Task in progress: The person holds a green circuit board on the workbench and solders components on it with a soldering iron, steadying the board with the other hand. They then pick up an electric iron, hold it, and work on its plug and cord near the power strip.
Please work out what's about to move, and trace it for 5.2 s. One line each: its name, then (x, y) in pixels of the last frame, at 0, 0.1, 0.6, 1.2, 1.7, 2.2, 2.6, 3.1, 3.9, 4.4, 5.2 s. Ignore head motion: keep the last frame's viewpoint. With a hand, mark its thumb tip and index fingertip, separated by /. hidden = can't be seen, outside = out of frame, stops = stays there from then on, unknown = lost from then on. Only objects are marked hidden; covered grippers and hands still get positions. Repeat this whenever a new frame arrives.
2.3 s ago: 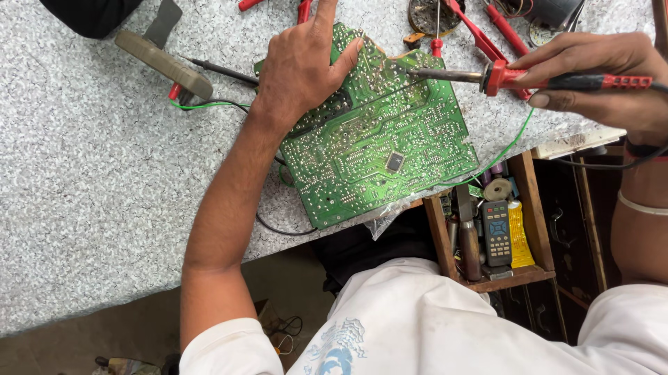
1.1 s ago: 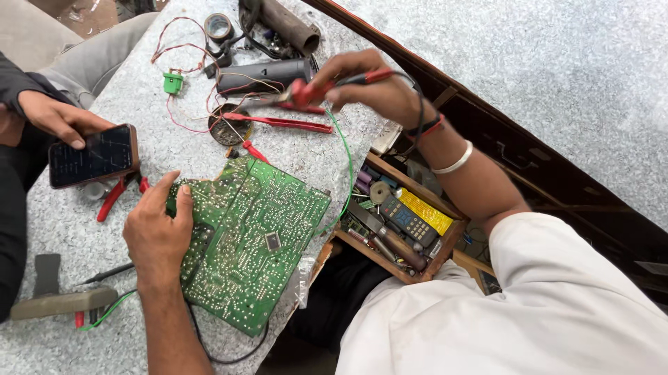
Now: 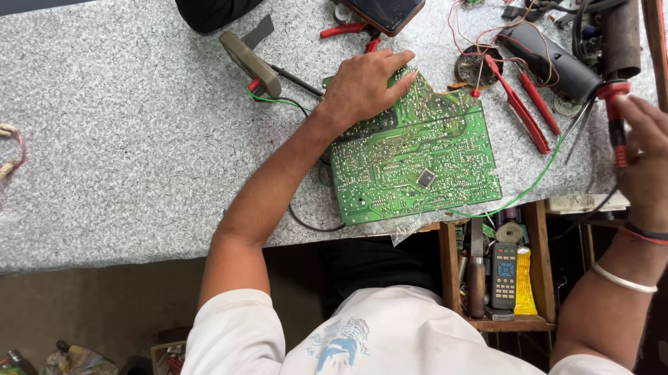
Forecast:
left hand: (413, 78)/(409, 52) (413, 79)/(408, 54) (414, 77)/(410, 53) (411, 73)/(407, 48) (411, 74)/(407, 50) (411, 73)/(406, 49) (410, 74)/(407, 48) (408, 77)/(394, 26) (408, 76)/(391, 25) (408, 78)/(394, 34) (408, 80)/(398, 53)
right hand: (624, 140)/(629, 109) (657, 130)/(648, 108) (497, 115)/(493, 98) (444, 122)/(448, 84) (445, 124)/(450, 88) (445, 122)/(451, 89) (445, 122)/(451, 88) (444, 126)/(451, 92) stops

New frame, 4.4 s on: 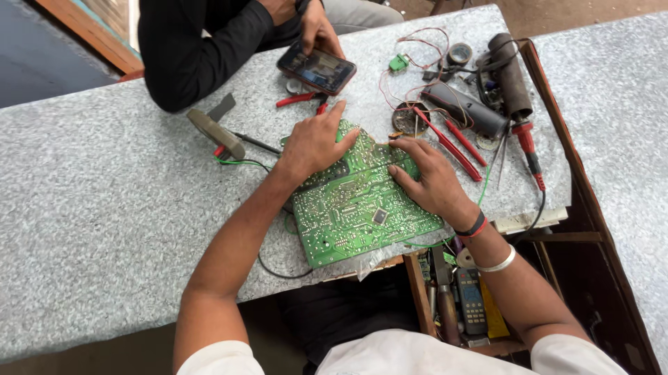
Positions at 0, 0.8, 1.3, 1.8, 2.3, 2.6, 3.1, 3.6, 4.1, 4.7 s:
small red-handled screwdriver: (415, 129) (415, 129) (440, 140) (443, 135) (442, 159) (467, 145) (454, 144) (440, 150) (425, 161) (430, 163)
left hand: (356, 134)/(340, 100) (356, 136)/(345, 115) (355, 136)/(344, 117) (355, 135)/(344, 118) (353, 136)/(344, 119) (355, 136)/(345, 121) (353, 138)/(345, 122) (353, 139)/(339, 127) (353, 138)/(344, 124) (355, 135)/(345, 120)
right hand: (390, 170)/(392, 143) (391, 172)/(393, 142) (391, 173)/(404, 137) (402, 166)/(417, 130) (438, 156)/(454, 143) (485, 133)/(483, 114) (474, 131)/(464, 127) (457, 148)/(446, 142) (410, 174)/(404, 144) (408, 166)/(405, 145)

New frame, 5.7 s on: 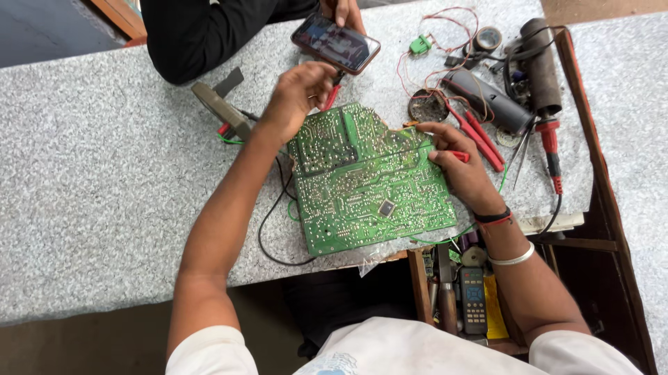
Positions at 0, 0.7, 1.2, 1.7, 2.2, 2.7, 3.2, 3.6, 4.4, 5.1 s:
small red-handled screwdriver: (455, 155) (460, 154) (461, 150) (460, 150) (462, 149) (458, 151) (458, 153) (459, 152) (458, 151) (448, 143)
left hand: (320, 68)/(333, 74) (353, 92)/(356, 85) (244, 47)/(324, 14) (311, 113)/(368, 54) (405, 176)/(411, 117) (407, 179)/(408, 118) (407, 180)/(407, 119) (408, 180)/(407, 119) (399, 141)/(378, 73) (406, 177)/(411, 127)
right hand: (431, 159)/(419, 130) (434, 157)/(421, 128) (435, 153)/(418, 125) (436, 150)/(419, 126) (437, 148)/(421, 126) (434, 147)/(419, 129) (435, 149)/(419, 131) (434, 149)/(418, 132) (433, 149)/(420, 131) (496, 126)/(448, 108)

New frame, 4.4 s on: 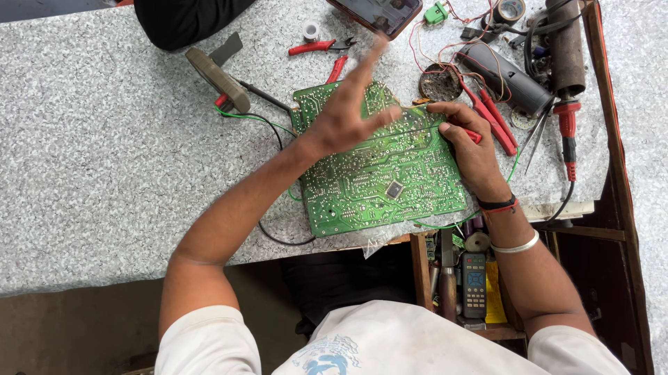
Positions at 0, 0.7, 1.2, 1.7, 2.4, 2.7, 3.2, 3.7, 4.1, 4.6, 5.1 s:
red-handled soldering iron: (567, 118) (567, 118) (567, 118) (567, 118) (567, 118) (567, 118) (570, 119) (593, 155) (625, 214) (613, 193) (667, 241)
small red-handled screwdriver: (470, 133) (460, 124) (487, 127) (472, 115) hidden hidden hidden hidden hidden hidden hidden
grey speckled laminate sheet flap: (549, 182) (549, 182) (549, 182) (549, 182) (549, 182) (549, 182) (549, 182) (549, 182) (549, 182) (549, 182) (561, 174)
left hand: (410, 119)/(391, 43) (413, 158)/(422, 106) (416, 158)/(424, 104) (416, 160)/(419, 102) (416, 159)/(421, 100) (418, 157)/(422, 100) (420, 157)/(424, 99) (415, 156)/(422, 98) (407, 158)/(421, 100) outside (507, 196)/(574, 152)
right hand: (444, 130)/(430, 110) (515, 107)/(463, 86) (564, 124)/(488, 106) (467, 109)/(463, 102) (444, 124)/(442, 112) (475, 114)/(472, 106) (558, 139)/(583, 135) (598, 156)/(585, 157) (647, 219)/(606, 209) (626, 196)/(598, 182) outside/(661, 238)

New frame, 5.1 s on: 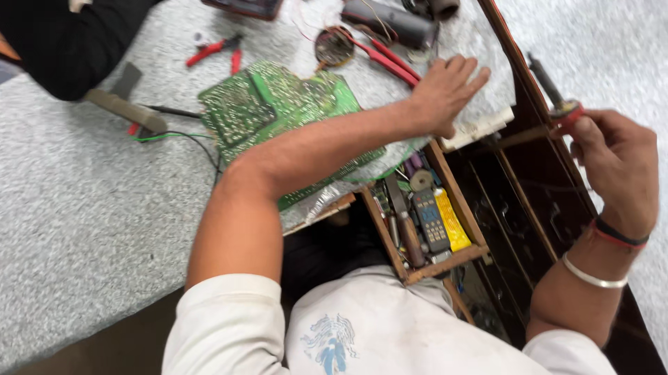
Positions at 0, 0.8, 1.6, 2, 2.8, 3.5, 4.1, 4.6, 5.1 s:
red-handled soldering iron: (569, 118) (521, 121) (513, 138) (493, 143) (419, 83) (398, 89) (395, 88) (397, 90) (480, 68)
grey speckled laminate sheet flap: (470, 92) (435, 73) (433, 76) (431, 100) stops
left hand: (442, 130)/(483, 68) (423, 73)/(410, 63) (434, 82)/(409, 77) (334, 107)/(324, 82) (342, 127)/(321, 68) (342, 129)/(321, 74) stops
right hand: (577, 119)/(569, 118) (505, 123)/(517, 125) (511, 145)/(524, 140) (499, 134)/(486, 155) (428, 92)/(428, 72) (405, 101)/(408, 79) (407, 99)/(409, 79) (404, 102)/(411, 84) (479, 74)/(488, 67)

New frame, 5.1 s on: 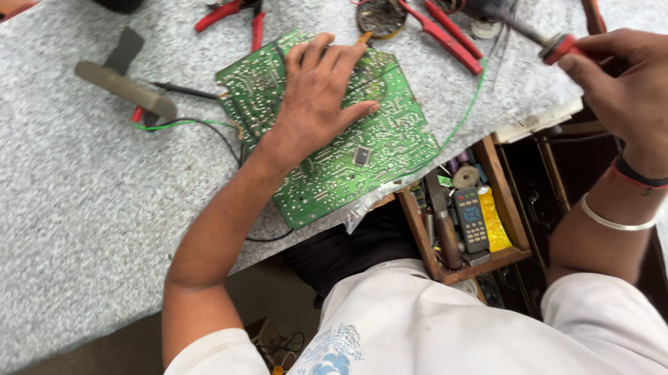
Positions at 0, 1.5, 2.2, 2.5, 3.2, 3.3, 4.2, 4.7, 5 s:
red-handled soldering iron: (564, 50) (541, 7) stops
green circuit board: (332, 132) (339, 125) (339, 127) (341, 125) (342, 121) stops
left hand: (375, 112)/(361, 45) (381, 104)/(351, 10) (381, 108)/(362, 33) (382, 105)/(364, 40) stops
right hand: (557, 55)/(567, 47) (369, 77)/(368, 21) (389, 76)/(369, 35) (386, 52)/(368, 39) stops

